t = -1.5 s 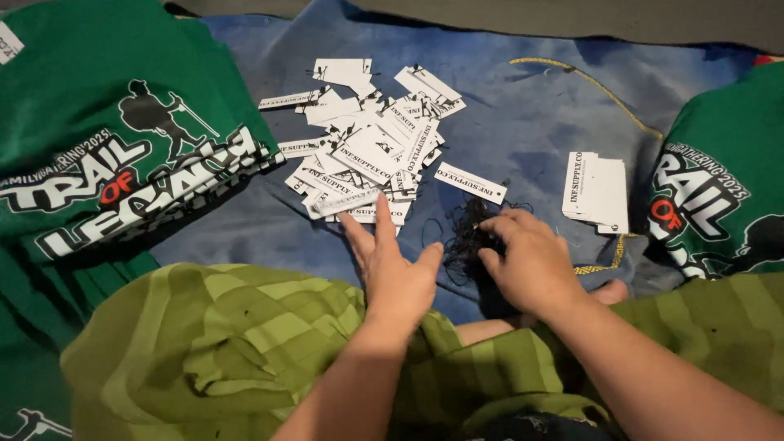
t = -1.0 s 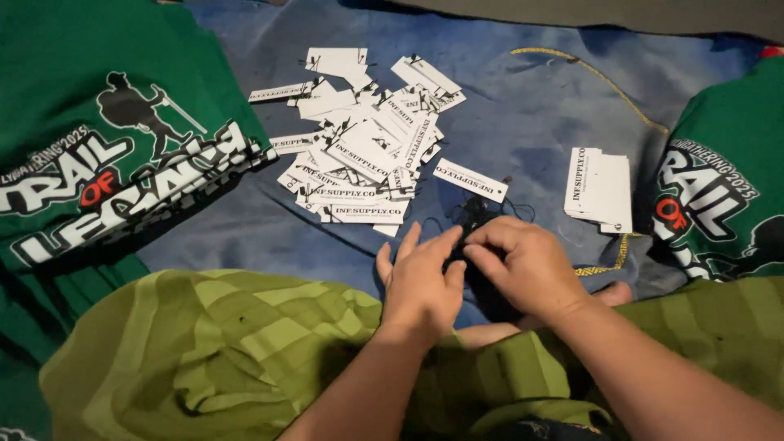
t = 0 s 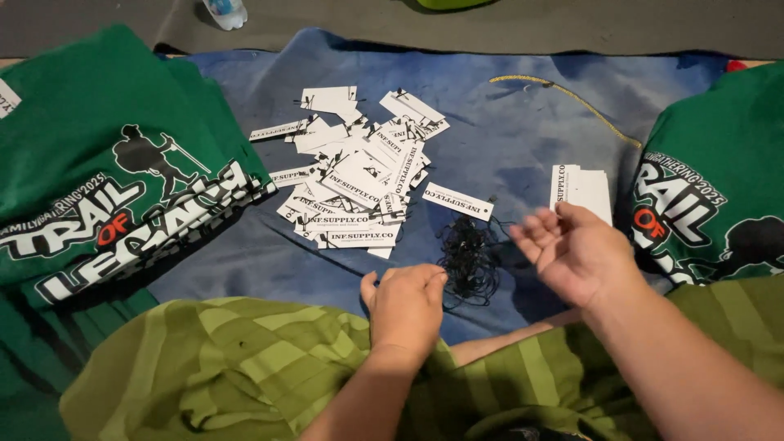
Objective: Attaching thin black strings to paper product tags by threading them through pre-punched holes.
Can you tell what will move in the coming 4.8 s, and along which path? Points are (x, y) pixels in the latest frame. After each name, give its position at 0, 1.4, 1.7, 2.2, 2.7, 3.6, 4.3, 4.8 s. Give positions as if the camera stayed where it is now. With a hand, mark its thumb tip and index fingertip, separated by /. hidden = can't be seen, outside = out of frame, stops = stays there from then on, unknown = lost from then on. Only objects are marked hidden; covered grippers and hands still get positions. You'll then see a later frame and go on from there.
white paper product tag: (593, 196) (608, 188) (473, 247) (447, 283) (456, 318) (455, 336) (448, 342) (454, 337)
thin black string: hidden hidden hidden (480, 264) (465, 268) (454, 283) (444, 290) (447, 286)
left hand: (442, 274)/(441, 274) (454, 294)/(453, 288) (465, 298)/(471, 249) (438, 284)/(445, 261) (452, 293)/(462, 267) (443, 286)/(449, 278) (438, 278)/(452, 285) (437, 285)/(450, 278)
right hand: (557, 205)/(551, 213) (595, 227)/(605, 236) (507, 276)/(521, 278) (506, 275)/(491, 266) (477, 283)/(484, 282) (465, 290)/(467, 289) (457, 298)/(454, 294) (464, 293)/(457, 291)

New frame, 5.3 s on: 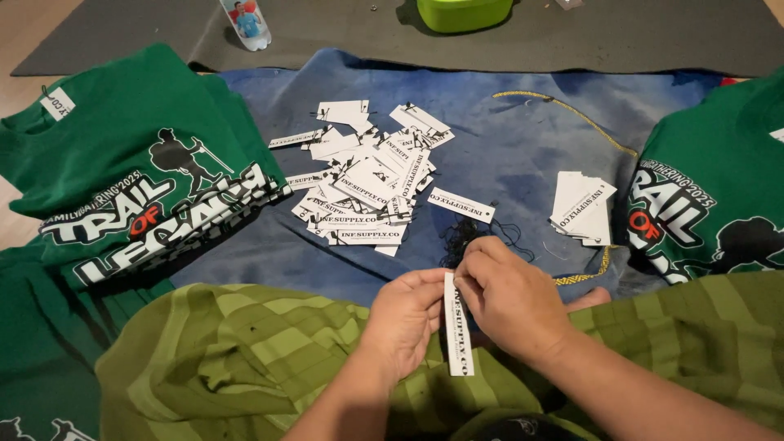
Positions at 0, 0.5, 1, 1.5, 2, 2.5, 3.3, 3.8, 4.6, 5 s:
white paper product tag: (458, 325) (469, 348) (461, 339) (428, 292) (445, 311) (445, 311) (441, 313) (451, 292) (436, 315) (446, 308)
thin black string: (453, 281) (447, 286) (459, 284) (473, 248) (456, 269) (452, 268) (454, 273) (452, 271) (448, 268) (454, 268)
left hand: (443, 285)/(450, 276) (436, 285)/(420, 257) (465, 311)/(474, 282) (428, 273)/(433, 251) (446, 280)/(459, 276) (444, 276)/(459, 274) (443, 280)/(446, 270) (465, 285)/(469, 283) (434, 253)/(461, 276) (445, 273)/(458, 279)
right hand: (463, 280)/(471, 280) (460, 300)/(462, 309) (462, 278)/(464, 292) (520, 261)/(524, 259) (488, 251)/(487, 221) (459, 274)/(453, 276) (468, 282)/(462, 283) (470, 287)/(475, 301) (456, 276)/(447, 285) (464, 277)/(463, 287)

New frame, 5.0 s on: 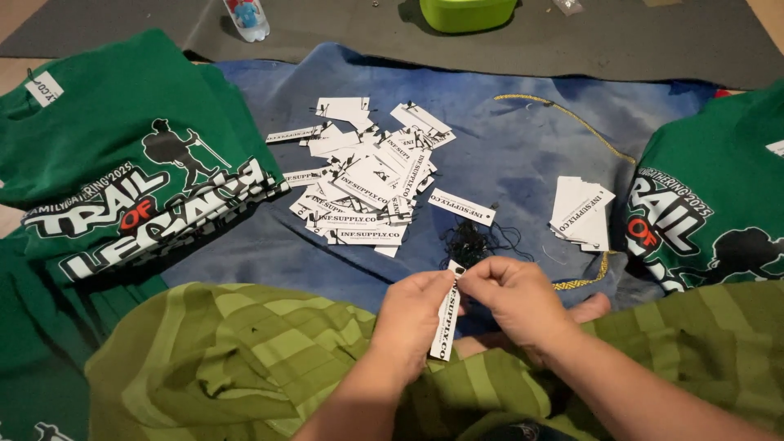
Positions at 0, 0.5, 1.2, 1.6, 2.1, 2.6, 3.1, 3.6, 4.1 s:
white paper product tag: (447, 314) (445, 317) (439, 312) (459, 306) (464, 313) (462, 331) (440, 314) stops
thin black string: (457, 273) (455, 273) (451, 269) (449, 266) (456, 273) (452, 271) (448, 268) (445, 269) (440, 272)
left hand: (447, 278)/(460, 284) (443, 277)/(454, 281) (441, 270)/(457, 285) (434, 277)/(448, 274) (438, 282)/(451, 282) (440, 272)/(461, 291) (438, 274)/(445, 284) (433, 269)/(454, 286) (422, 271)/(435, 271)
right hand: (466, 283)/(465, 293) (462, 280)/(460, 292) (456, 278)/(456, 290) (463, 274)/(460, 283) (474, 279)/(463, 279) (451, 286)/(454, 298) (461, 277)/(456, 286) stops

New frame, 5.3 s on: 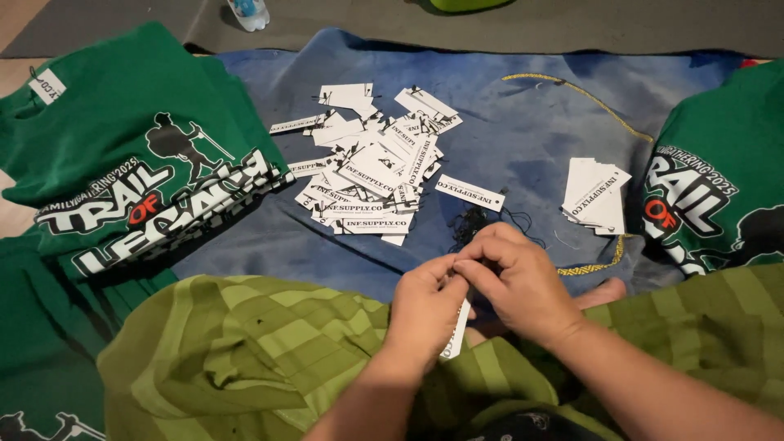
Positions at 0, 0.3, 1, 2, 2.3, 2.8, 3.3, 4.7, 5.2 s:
white paper product tag: (457, 322) (451, 315) (452, 313) (364, 218) (377, 201) stops
thin black string: hidden hidden hidden hidden hidden hidden (457, 246) (454, 248) (489, 234)
left hand: (463, 274)/(473, 263) (446, 268)/(455, 262) (444, 271)/(448, 262) (394, 247)/(355, 237) (444, 274)/(430, 251) (466, 275)/(449, 239) (447, 253)/(456, 253) (446, 255)/(448, 254) (468, 262)/(455, 237)
right hand: (464, 264)/(459, 265) (462, 274)/(450, 262) (467, 269)/(470, 273) (504, 253)/(503, 234) (511, 263)/(506, 265) (486, 256)/(488, 263) (478, 241)/(481, 255) (465, 260)/(460, 258) (502, 231)/(501, 238)

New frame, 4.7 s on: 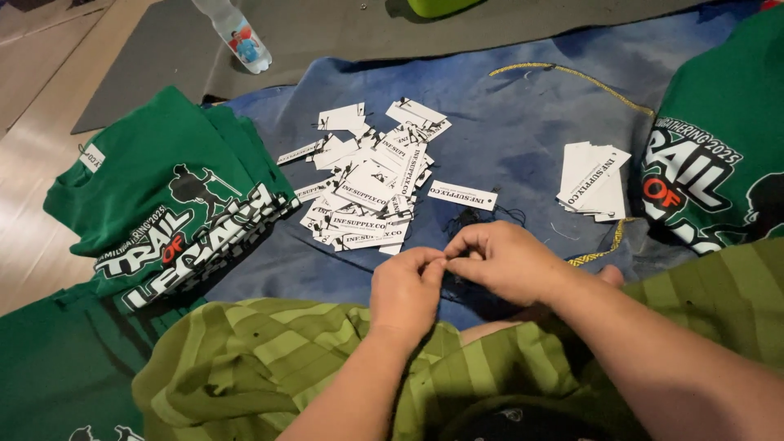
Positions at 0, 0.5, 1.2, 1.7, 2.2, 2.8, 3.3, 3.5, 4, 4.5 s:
white paper product tag: (463, 196) (463, 196) (463, 196) (463, 196) (470, 165) (461, 212) (481, 229) (486, 229) (489, 257) (476, 260)
thin black string: (445, 257) (486, 237) (492, 228) (489, 232) (487, 204) (500, 191) (491, 203) (489, 196) (480, 215) (461, 227)
left hand: (437, 265)/(442, 264) (461, 270)/(451, 245) (481, 254)/(473, 213) (481, 254)/(470, 200) (486, 217)/(463, 182) (453, 226)/(443, 190) (468, 229)/(471, 212) (472, 224)/(474, 205) (473, 246)/(475, 212) (453, 247)/(452, 221)
right hand: (454, 269)/(451, 267) (498, 233)/(500, 239) (508, 231)/(503, 237) (505, 233)/(499, 240) (503, 216)/(497, 215) (509, 194)/(506, 191) (500, 205)/(496, 206) (501, 205)/(496, 202) (494, 224)/(490, 225) (471, 244)/(463, 219)

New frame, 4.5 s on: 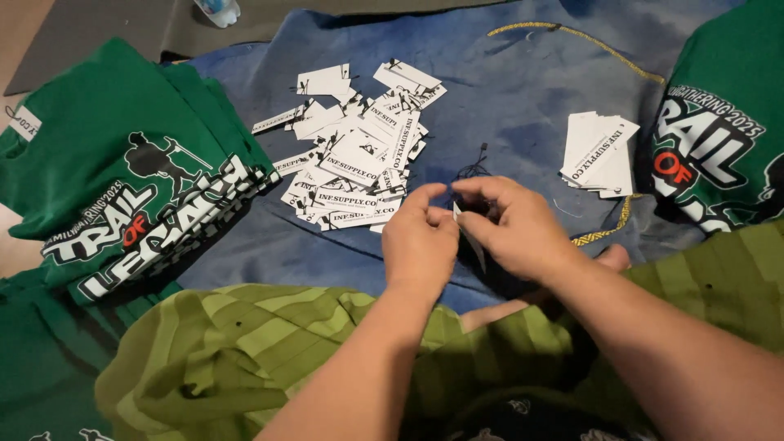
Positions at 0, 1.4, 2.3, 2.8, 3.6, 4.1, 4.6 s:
white paper product tag: (469, 236) (430, 285) (437, 279) (451, 294) (410, 277) (436, 297) (451, 301)
thin black string: (453, 201) (442, 241) (456, 240) (465, 240) (462, 245) (461, 247) hidden
left hand: (445, 223)/(443, 195) (423, 245)/(429, 239) (450, 233)/(431, 227) (456, 245)/(456, 234) (392, 235)/(394, 227) (431, 247)/(430, 243) (447, 262)/(449, 253)
right hand: (465, 219)/(456, 192) (457, 241)/(461, 227) (461, 252)/(449, 253) (472, 221)/(455, 207) (499, 214)/(514, 169) (483, 254)/(484, 258) (503, 223)/(499, 186)

